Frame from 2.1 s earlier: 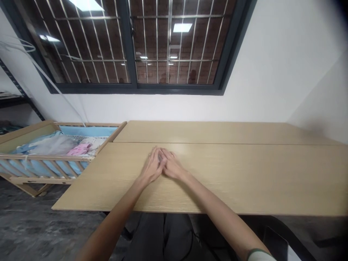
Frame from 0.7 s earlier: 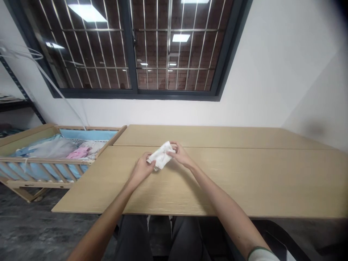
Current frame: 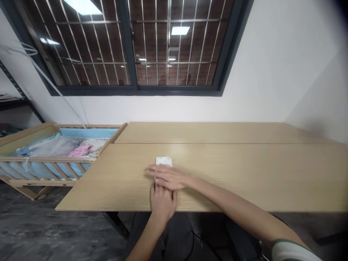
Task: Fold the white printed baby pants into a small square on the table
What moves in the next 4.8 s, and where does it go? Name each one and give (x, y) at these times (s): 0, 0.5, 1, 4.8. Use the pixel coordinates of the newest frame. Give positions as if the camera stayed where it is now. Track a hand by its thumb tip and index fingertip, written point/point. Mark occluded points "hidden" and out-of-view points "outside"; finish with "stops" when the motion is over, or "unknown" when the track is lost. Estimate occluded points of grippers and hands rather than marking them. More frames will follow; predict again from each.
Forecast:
white printed baby pants: (164, 165) (163, 170) (161, 182) (140, 248)
left hand: (173, 188)/(167, 177) (166, 183)/(163, 175) (156, 184)/(152, 186) unknown
right hand: (157, 179)/(148, 170) (165, 162)/(161, 155) (162, 174)/(162, 170) (186, 192)/(183, 179)

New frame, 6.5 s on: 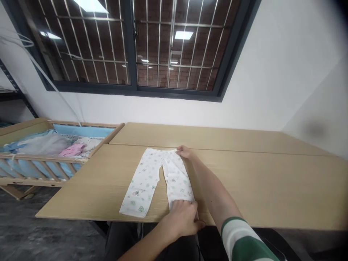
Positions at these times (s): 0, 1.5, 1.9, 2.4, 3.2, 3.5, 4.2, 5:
white printed baby pants: (159, 174) (141, 181) (143, 177) (147, 181) (153, 190) (153, 183) (155, 176) (153, 177)
left hand: (204, 224)/(195, 215) (135, 218)/(131, 202) (140, 228)/(139, 210) (148, 225)/(147, 209) (136, 227)/(148, 227) (139, 204)/(144, 198) (156, 181)/(152, 172) (157, 203)/(152, 189)

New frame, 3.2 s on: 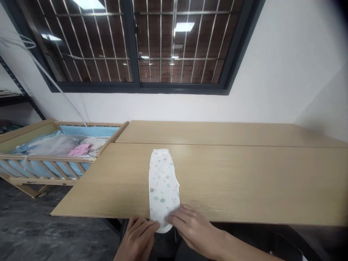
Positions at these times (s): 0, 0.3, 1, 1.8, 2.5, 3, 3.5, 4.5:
white printed baby pants: (164, 188) (164, 182) (164, 174) (161, 175) (162, 169) (162, 165) stops
left hand: (149, 227)/(161, 226) (152, 204)/(156, 198) (165, 180)/(161, 170) (168, 202)/(162, 188) (153, 176)/(154, 181) (155, 159)/(152, 158) (157, 161)/(155, 155) (161, 170)/(157, 159)
right hand: (178, 227)/(164, 224) (176, 197)/(169, 196) (161, 163)/(158, 155) (158, 164)/(155, 155) (173, 181)/(169, 178) (169, 161)/(171, 163) (168, 158)/(168, 152) (165, 171)/(163, 157)

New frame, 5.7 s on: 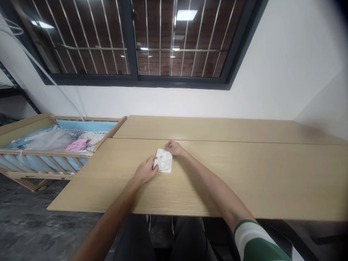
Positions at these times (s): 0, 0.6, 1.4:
left hand: (156, 165)/(157, 158) (169, 182)/(173, 175) (158, 162)/(156, 158)
right hand: (163, 148)/(167, 147) (156, 168)/(149, 165) (172, 144)/(171, 140)

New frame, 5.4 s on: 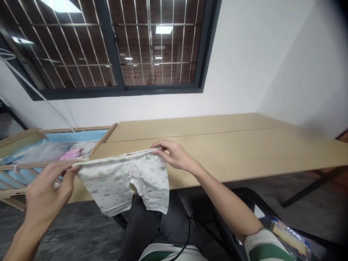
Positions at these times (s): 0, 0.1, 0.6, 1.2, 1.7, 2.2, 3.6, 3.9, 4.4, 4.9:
white printed baby pants: (133, 179) (142, 170) (153, 173) (153, 171) (152, 171) (153, 171) (139, 176) (135, 168) (141, 174) (145, 170)
right hand: (154, 151)/(150, 150) (162, 143)/(157, 143) (165, 145)/(163, 145) (164, 143)/(164, 142) (164, 144)/(164, 143) (164, 144)/(164, 144) (133, 143)/(135, 141) (120, 186)/(109, 176) (137, 154)/(133, 150) (143, 148)/(139, 145)

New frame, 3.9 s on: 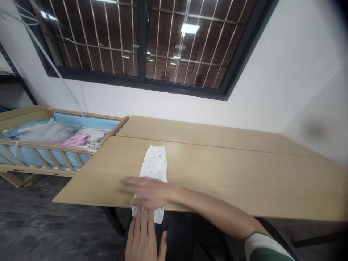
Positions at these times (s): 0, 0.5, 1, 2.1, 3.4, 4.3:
white printed baby pants: (152, 180) (152, 184) (158, 180) (170, 180) (169, 170) (169, 171)
left hand: (157, 228)/(153, 207) (153, 224)/(153, 205) (164, 217)/(163, 197) (157, 218)/(171, 213) (180, 198)/(171, 185) (158, 184)/(159, 184)
right hand: (132, 200)/(120, 184) (150, 158)/(145, 152) (157, 152)/(152, 146) (185, 217)/(172, 210) (159, 176)/(151, 169) (180, 199)/(173, 180)

